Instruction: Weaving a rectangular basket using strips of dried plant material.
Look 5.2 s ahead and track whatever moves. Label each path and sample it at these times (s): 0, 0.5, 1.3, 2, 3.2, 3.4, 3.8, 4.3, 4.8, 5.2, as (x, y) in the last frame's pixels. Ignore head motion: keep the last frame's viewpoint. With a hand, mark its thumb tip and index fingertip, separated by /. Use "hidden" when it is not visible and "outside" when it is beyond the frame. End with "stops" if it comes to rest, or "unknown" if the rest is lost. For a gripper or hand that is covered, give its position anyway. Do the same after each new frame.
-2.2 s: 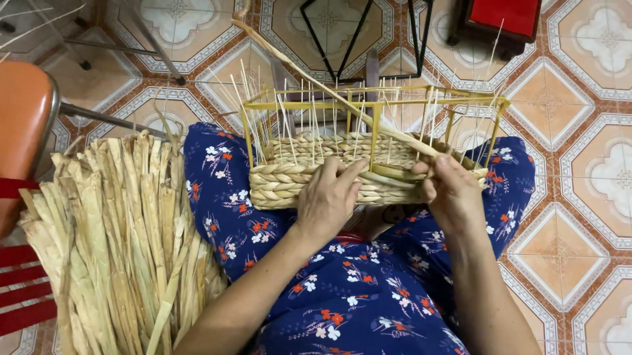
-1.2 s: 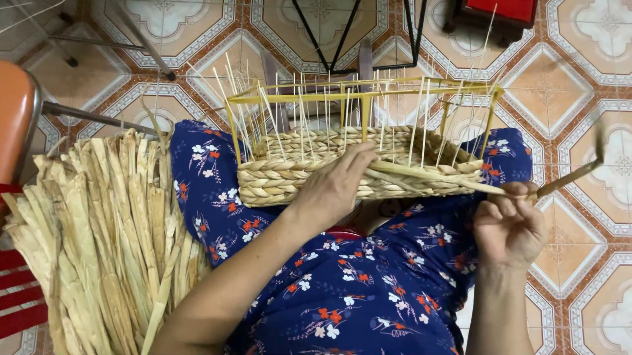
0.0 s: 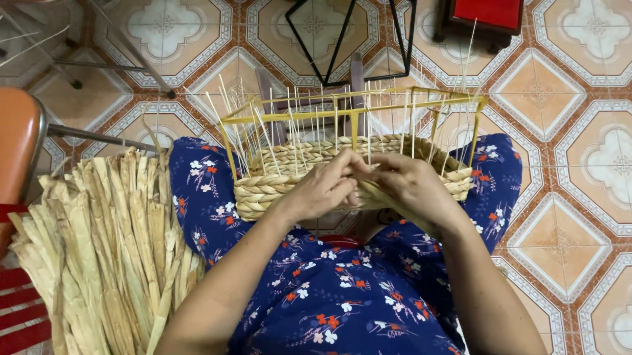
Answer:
long dried plant strip: (400, 202) (414, 225) (409, 222) (425, 235) (425, 235) (425, 235) (419, 240) (486, 206) (504, 142) (514, 220)
long dried plant strip: hidden hidden hidden hidden hidden (482, 203) (509, 189) (502, 189) (515, 252) (452, 232)
left hand: (352, 175)/(358, 172) (358, 169)/(359, 170) (360, 166)/(366, 162) (152, 243)/(133, 240) (369, 175)/(366, 163) (368, 182)/(366, 175) (366, 189)/(362, 184) (376, 179)/(379, 173) (367, 175)/(372, 167) (384, 176)/(384, 177)
right hand: (384, 178)/(378, 175) (392, 179)/(383, 180) (402, 177)/(410, 180) (458, 173)/(458, 178) (536, 212)/(538, 199) (400, 180)/(404, 172) (377, 180)/(381, 169) (403, 184)/(404, 171) (404, 175)/(387, 173) (417, 174)/(413, 153)

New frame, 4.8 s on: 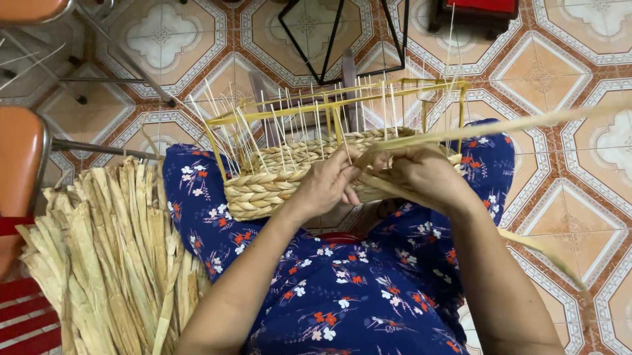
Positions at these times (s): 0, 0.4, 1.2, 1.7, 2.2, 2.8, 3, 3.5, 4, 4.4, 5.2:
long dried plant strip: (494, 125) (506, 204) (466, 157) (487, 182) (439, 214) (439, 214) (439, 214) (439, 214) (439, 214) (455, 214) (449, 71)
long dried plant strip: (509, 237) (446, 220) (496, 208) (473, 96) (447, 75) (494, 171) (503, 181) (506, 182) (485, 171) (470, 149) (430, 190)
left hand: (357, 167)/(362, 159) (375, 168)/(376, 168) (372, 159)/(375, 154) (376, 165)/(376, 161) (378, 155)/(380, 153) (378, 164)/(380, 148) (392, 178)/(392, 173) (392, 184)/(404, 177) (383, 153)/(376, 143) (389, 161)/(378, 144) (385, 157)/(385, 158)
right hand: (395, 166)/(378, 165) (407, 164)/(402, 143) (406, 189)/(407, 179) (412, 164)/(404, 163) (412, 163)/(399, 148) (455, 160)/(443, 163) (459, 172)/(448, 173) (448, 182)/(438, 181) (455, 169)/(439, 175) (435, 215)/(430, 195) (422, 170)/(407, 169)

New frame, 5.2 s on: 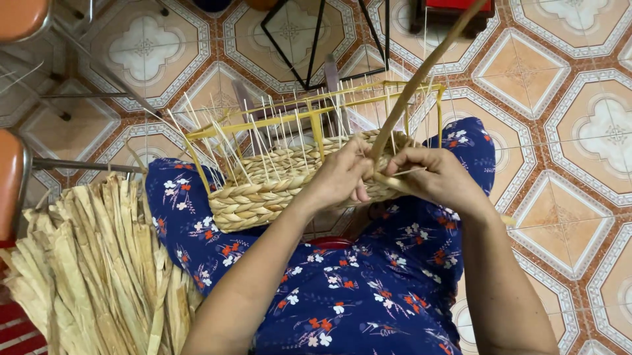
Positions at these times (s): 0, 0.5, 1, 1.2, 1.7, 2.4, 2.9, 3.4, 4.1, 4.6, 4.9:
long dried plant strip: (420, 74) (451, 160) (451, 168) (444, 167) (435, 203) (435, 203) (435, 203) (463, 166) (453, 200) (504, 150) (500, 157)
long dried plant strip: (415, 190) (420, 201) (421, 187) (463, 158) (452, 121) (450, 78) (473, 154) (483, 154) (438, 191) (438, 191) (444, 196)
left hand: (369, 160)/(369, 161) (372, 160)/(383, 143) (379, 157)/(384, 156) (395, 169)/(391, 168) (378, 154)/(382, 152) (384, 155)/(387, 154) (386, 149)/(392, 140) (405, 163)/(408, 164) (385, 156)/(394, 150) (406, 160)/(408, 153) (413, 165)/(407, 148)
right hand: (406, 171)/(391, 171) (436, 154)/(428, 152) (427, 195)/(422, 178) (428, 171)/(422, 159) (422, 166)/(410, 165) (420, 173)/(408, 155) (446, 150)/(440, 153) (462, 179)/(455, 160) (425, 164)/(415, 166) (465, 144)/(461, 145) (467, 160)/(447, 164)

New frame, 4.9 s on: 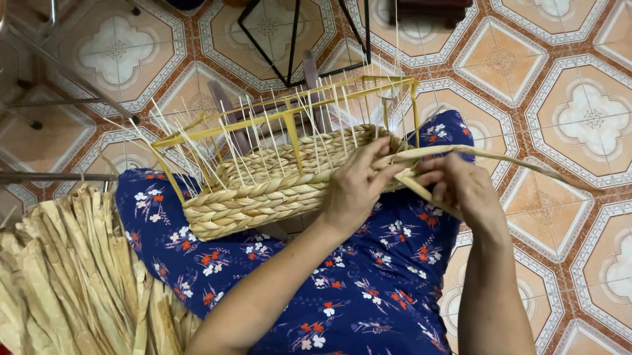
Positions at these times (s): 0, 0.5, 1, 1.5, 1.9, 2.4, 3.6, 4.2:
long dried plant strip: (479, 153) (449, 168) (429, 179) (429, 179) (429, 179) (431, 183) (407, 103) (499, 153)
long dried plant strip: (427, 194) (455, 124) (447, 72) (467, 131) (455, 142) (453, 147) (441, 171) (442, 182)
left hand: (396, 164)/(389, 148) (408, 154)/(399, 155) (388, 152)/(390, 152) (402, 153)/(401, 154) (394, 147)/(388, 137) (400, 143)/(395, 142) (408, 143)/(409, 146) (399, 154)/(408, 137)
right hand: (450, 155)/(431, 161) (442, 150)/(431, 145) (424, 159)/(415, 161) (437, 141)/(435, 136) (442, 143)/(441, 147) (433, 184)/(432, 185) (426, 132)/(421, 137) (446, 171)/(447, 163)

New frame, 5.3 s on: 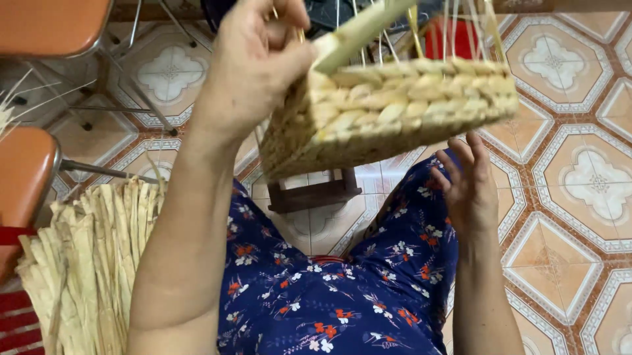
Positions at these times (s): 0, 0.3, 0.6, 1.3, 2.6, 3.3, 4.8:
rectangular woven basket with yellow frame: (385, 84) (354, 166) (344, 178) (337, 178) (335, 179) (331, 180) (330, 181)
long dried plant strip: (409, 135) (371, 116) (375, 137) (352, 157) (355, 183) (306, 213) (320, 241)
long dried plant strip: (408, 190) (390, 185) (338, 279) (343, 279) (354, 277) (358, 180) (342, 203)
left hand: (311, 52)/(303, 43) (270, 185)/(270, 173) (258, 210)/(255, 185) (255, 202)/(261, 196) (271, 190)/(272, 184) (286, 212)/(291, 202) (271, 197)/(268, 187)
right hand: (476, 164)/(465, 142) (449, 196)/(424, 174) (430, 214)/(416, 194) (300, 207)/(284, 202) (336, 245)/(324, 231) (324, 216)/(327, 204) (355, 241)/(347, 236)

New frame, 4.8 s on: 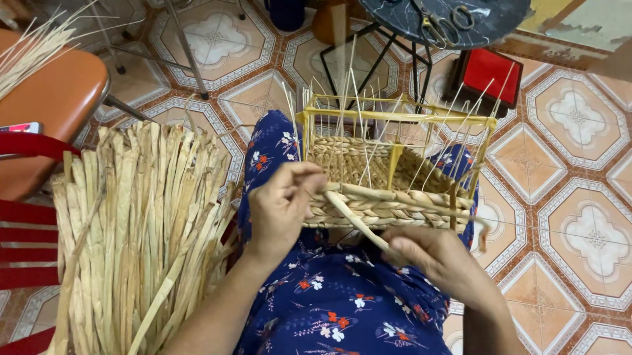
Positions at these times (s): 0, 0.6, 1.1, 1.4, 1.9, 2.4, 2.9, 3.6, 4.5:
long dried plant strip: (365, 229) (413, 211) (410, 222) (408, 229) (405, 240) (411, 241) (370, 188) (435, 191) (424, 206)
long dried plant strip: (395, 195) (449, 183) (388, 223) (388, 62) (469, 205) (449, 203) (475, 208) (412, 221) (424, 217)
left hand: (324, 177)/(322, 166) (359, 197)/(360, 187) (344, 182)/(345, 182) (350, 175)/(350, 177) (361, 184)/(369, 180) (365, 182)/(366, 165) (359, 197)/(365, 190) (384, 200)/(386, 188) (379, 188)/(379, 174)
right hand: (399, 235)/(387, 230) (537, 214)/(549, 202) (385, 187)/(376, 192) (380, 198)/(368, 189) (436, 197)/(424, 192) (406, 259)/(396, 238) (386, 191)/(378, 161) (427, 192)/(424, 183) (454, 237)/(458, 224)

